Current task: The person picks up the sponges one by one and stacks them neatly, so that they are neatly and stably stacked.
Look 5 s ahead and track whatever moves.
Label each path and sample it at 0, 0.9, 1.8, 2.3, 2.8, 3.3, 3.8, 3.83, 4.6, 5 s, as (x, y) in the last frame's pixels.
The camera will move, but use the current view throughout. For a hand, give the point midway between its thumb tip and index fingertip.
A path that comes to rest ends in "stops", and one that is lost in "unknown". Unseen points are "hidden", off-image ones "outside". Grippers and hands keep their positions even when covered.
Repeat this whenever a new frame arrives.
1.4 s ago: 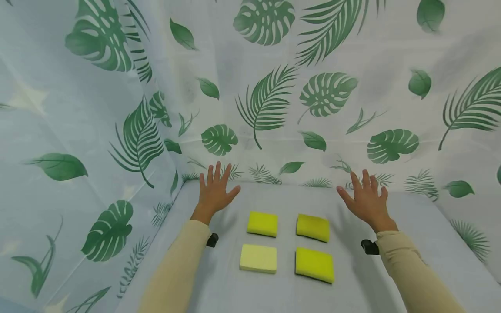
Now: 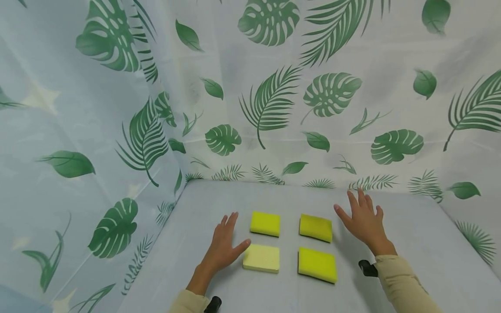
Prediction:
bright yellow scouring sponge: (318, 265) (318, 265) (318, 265) (318, 265) (317, 263) (317, 262) (308, 254) (306, 254) (274, 248) (267, 250)
left hand: (252, 225) (260, 248) (262, 252) stops
right hand: (350, 200) (344, 209) (335, 236) (332, 253) (329, 261) (329, 261) (320, 253) (319, 253) (287, 246) (280, 247)

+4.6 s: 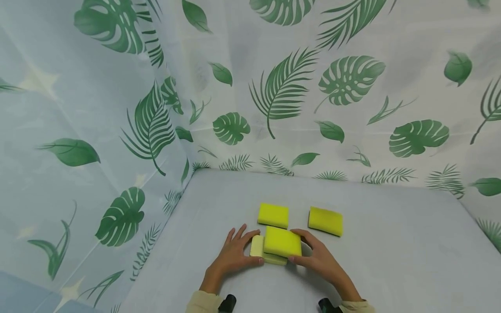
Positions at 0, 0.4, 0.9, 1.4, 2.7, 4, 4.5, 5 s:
bright yellow scouring sponge: (283, 242) (276, 243) (272, 244) stops
right hand: (296, 241) (289, 242) (285, 244) (285, 243) (304, 231) (351, 230) (355, 222) (347, 220)

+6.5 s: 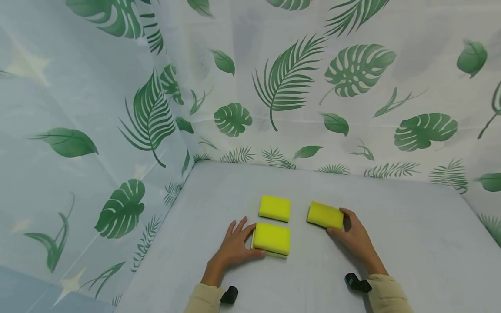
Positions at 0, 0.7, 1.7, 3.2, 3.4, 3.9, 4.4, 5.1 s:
darker yellow scouring sponge: (325, 216) (325, 217) (300, 219) (275, 232) stops
right hand: (341, 219) (341, 222) (316, 220) (290, 233) (289, 233) (290, 231) (305, 220) (316, 214)

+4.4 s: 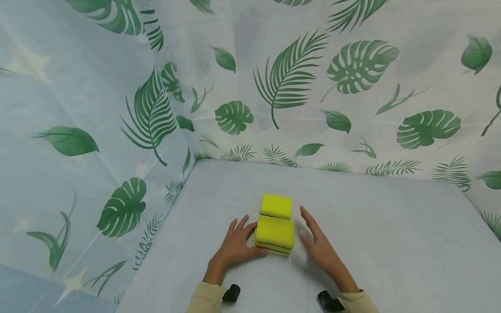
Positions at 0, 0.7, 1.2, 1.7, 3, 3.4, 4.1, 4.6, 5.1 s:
right hand: (307, 218) (318, 213) (312, 206) (303, 201) (293, 206) (294, 206) (294, 204) (296, 203) (298, 204)

